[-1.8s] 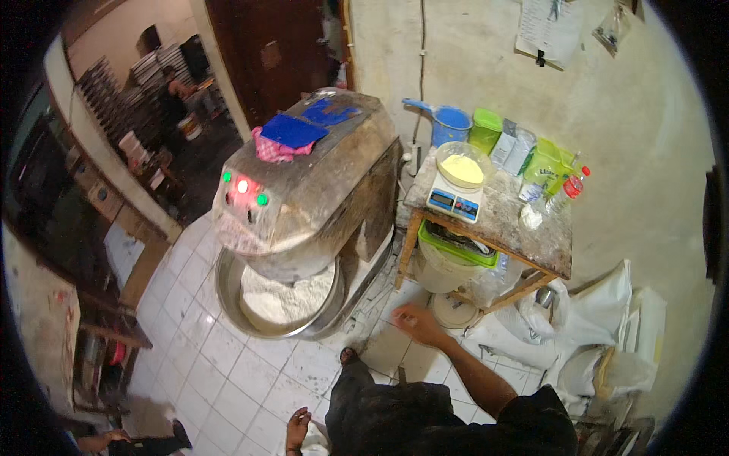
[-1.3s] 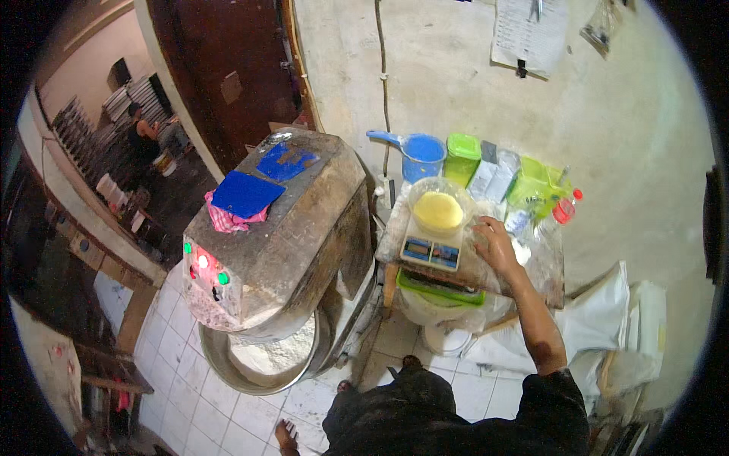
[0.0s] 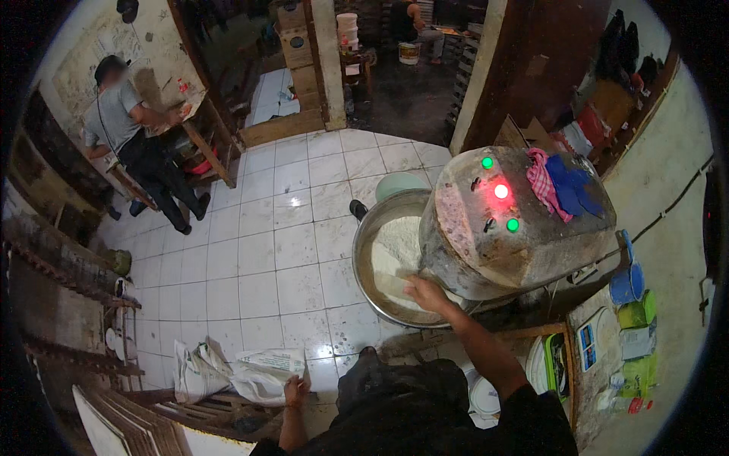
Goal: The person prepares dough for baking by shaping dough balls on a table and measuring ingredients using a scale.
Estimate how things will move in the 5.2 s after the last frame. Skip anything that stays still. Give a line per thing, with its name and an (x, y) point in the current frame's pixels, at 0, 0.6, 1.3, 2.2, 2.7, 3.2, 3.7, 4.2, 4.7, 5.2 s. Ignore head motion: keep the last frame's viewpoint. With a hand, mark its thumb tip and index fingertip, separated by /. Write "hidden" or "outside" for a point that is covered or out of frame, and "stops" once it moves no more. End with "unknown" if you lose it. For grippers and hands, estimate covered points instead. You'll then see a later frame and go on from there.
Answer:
translucent plastic bowl: (396, 286) (396, 292) (399, 294) (612, 324) stops
left hand: (294, 378)/(299, 378) (303, 386)/(306, 384) (317, 397)/(318, 396) (420, 356)/(416, 351) (373, 384)/(370, 379) (381, 358)/(381, 355) (374, 384)/(372, 382) (542, 410)/(537, 408) (625, 381)/(638, 360) (576, 407)/(599, 376)
right hand: (404, 295)/(406, 289) (399, 296)/(402, 289) (407, 309)/(410, 304) (595, 357)/(600, 355) (570, 367)/(584, 355) (568, 360)/(582, 349) (496, 410)/(500, 398) (603, 431)/(607, 426) (644, 384)/(643, 383) (647, 380)/(646, 380)

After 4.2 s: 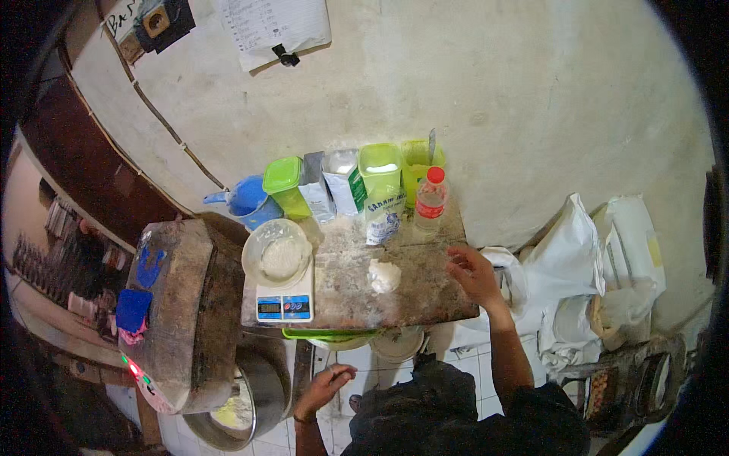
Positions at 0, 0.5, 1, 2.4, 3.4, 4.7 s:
metal spoon: (432, 148) (427, 150) (427, 152) (421, 140) (343, 273) (349, 259)
clear salt bag with blue print: (383, 220) (383, 220) (383, 220) (376, 247) (350, 303) (337, 306)
small cup heaped with white paste: (384, 276) (384, 276) (380, 280) (424, 260) stops
left hand: (348, 376)/(351, 373) (380, 222)/(352, 198) (394, 299)/(350, 273) (361, 261)/(358, 264) (352, 343)/(334, 332) (331, 324)/(314, 313)
right hand: (447, 270)/(447, 255) (431, 151)/(432, 149) (426, 145)/(429, 144) (419, 132)/(415, 128) (348, 275)/(349, 279) (362, 235)/(356, 240)

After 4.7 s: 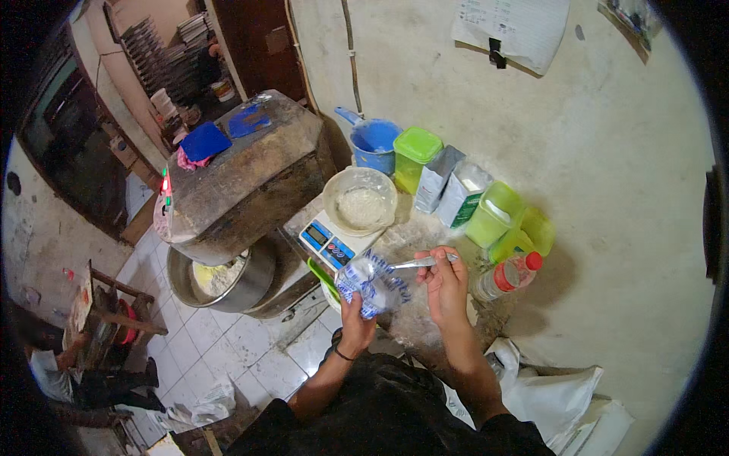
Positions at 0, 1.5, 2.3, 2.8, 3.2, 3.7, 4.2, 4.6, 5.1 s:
metal spoon: (417, 263) (381, 210) (354, 205) (357, 228) (371, 226) (385, 208) (359, 212) (359, 218) (346, 211)
clear salt bag with blue print: (371, 285) (316, 179) (331, 191) (334, 198) (329, 192) (307, 181) (318, 189) (327, 198) (323, 191)
left hand: (353, 292)/(348, 272) (294, 172)/(302, 167) (308, 178)/(320, 176) (314, 179)/(327, 177) (306, 177)/(316, 177) (284, 173)/(295, 173) (298, 178)/(311, 179) (305, 186)/(319, 185) (305, 182)/(322, 182)
right hand: (442, 253)/(435, 253) (414, 215)/(409, 214) (373, 214)/(371, 212) (379, 228)/(375, 226) (397, 230)/(393, 227) (397, 226)/(398, 223) (394, 220)/(390, 215) (381, 222)/(377, 217) (367, 206)/(366, 204)

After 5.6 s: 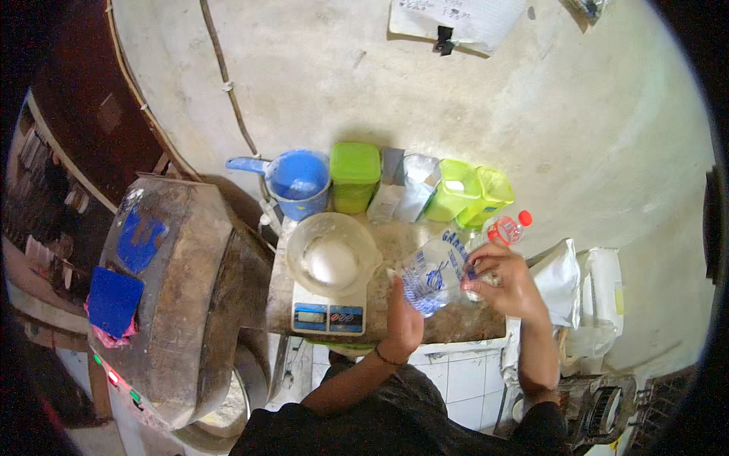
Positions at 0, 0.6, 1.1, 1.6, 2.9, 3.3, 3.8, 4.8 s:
translucent plastic bowl: (333, 255) (333, 255) (333, 255) (300, 337) (217, 422) (205, 418) (315, 377) (333, 257)
metal spoon: (465, 271) (473, 211) (473, 211) hidden hidden hidden hidden (478, 212)
clear salt bag with blue print: (433, 274) (454, 224) stops
left hand: (396, 277)/(415, 268) (430, 268)/(438, 261) (339, 381)/(342, 376) outside outside outside (269, 443)/(270, 439) (435, 288)/(434, 276)
right hand: (463, 290)/(472, 279) (493, 188)/(495, 177) (383, 291)/(374, 276) (349, 345)/(348, 344) (221, 416)/(211, 407) (216, 420)/(211, 408) (361, 392)/(359, 388) (487, 209)/(487, 196)

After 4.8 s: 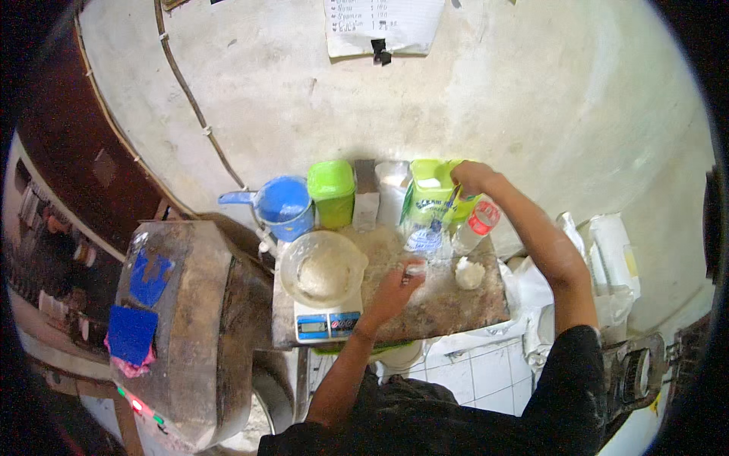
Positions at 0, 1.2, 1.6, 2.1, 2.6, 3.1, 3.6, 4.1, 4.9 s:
metal spoon: (450, 202) (442, 184) (457, 163) (425, 236) (416, 243) (423, 226) (339, 233) (408, 220) (421, 241)
open silver and green foil bag: (393, 193) (389, 188) (403, 245) (406, 260) stops
left hand: (422, 283)/(420, 271) (394, 199)/(389, 200) (404, 270)/(400, 264) (413, 313)/(396, 291) (416, 300)/(389, 279) (408, 315)/(377, 289) (390, 346)/(380, 321) (398, 348)/(392, 325) (413, 316)/(399, 294)
right hand: (463, 197)/(460, 185) (441, 171)/(437, 175) (465, 142)/(462, 149) (434, 243)/(435, 237) (417, 216)/(421, 238) (434, 179)/(435, 204) (334, 195)/(346, 213) (399, 198)/(420, 209) (422, 201)/(426, 223)

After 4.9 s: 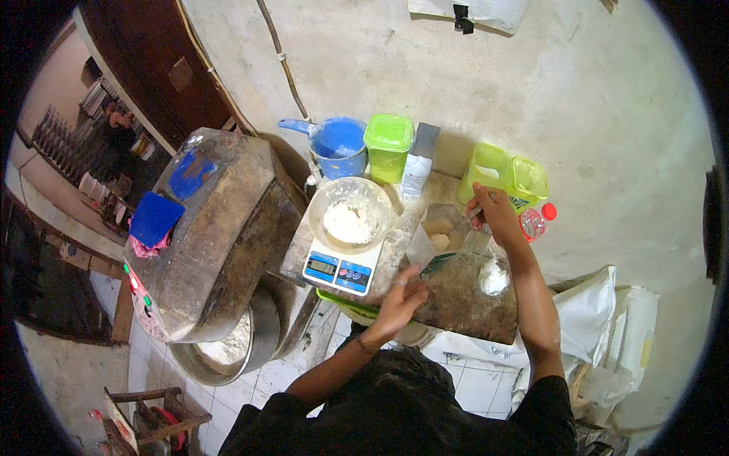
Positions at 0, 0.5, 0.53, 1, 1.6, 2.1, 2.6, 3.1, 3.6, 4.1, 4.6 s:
metal spoon: (460, 225) (467, 197) (463, 194) (345, 191) (440, 191) (393, 246) (387, 245) (386, 245) (470, 267) (445, 275) (420, 281)
left hand: (423, 297)/(420, 269) (370, 340)/(381, 322) (369, 337)/(379, 320) (354, 324)/(363, 305) (382, 329)/(392, 311) (385, 335)/(396, 319) (348, 324)/(360, 309) (342, 322)/(354, 309) (377, 338)/(389, 326) (380, 368)/(388, 355) (335, 331)/(343, 326)
right hand: (475, 185)/(472, 210) (492, 140)/(490, 168) (485, 137)/(485, 164) (348, 166)/(363, 173) (491, 161)/(477, 180) (423, 258)/(419, 267) (402, 255)/(401, 261) (416, 259)/(406, 265) (478, 280)/(469, 280) (462, 293)/(464, 290) (440, 296)/(434, 293)

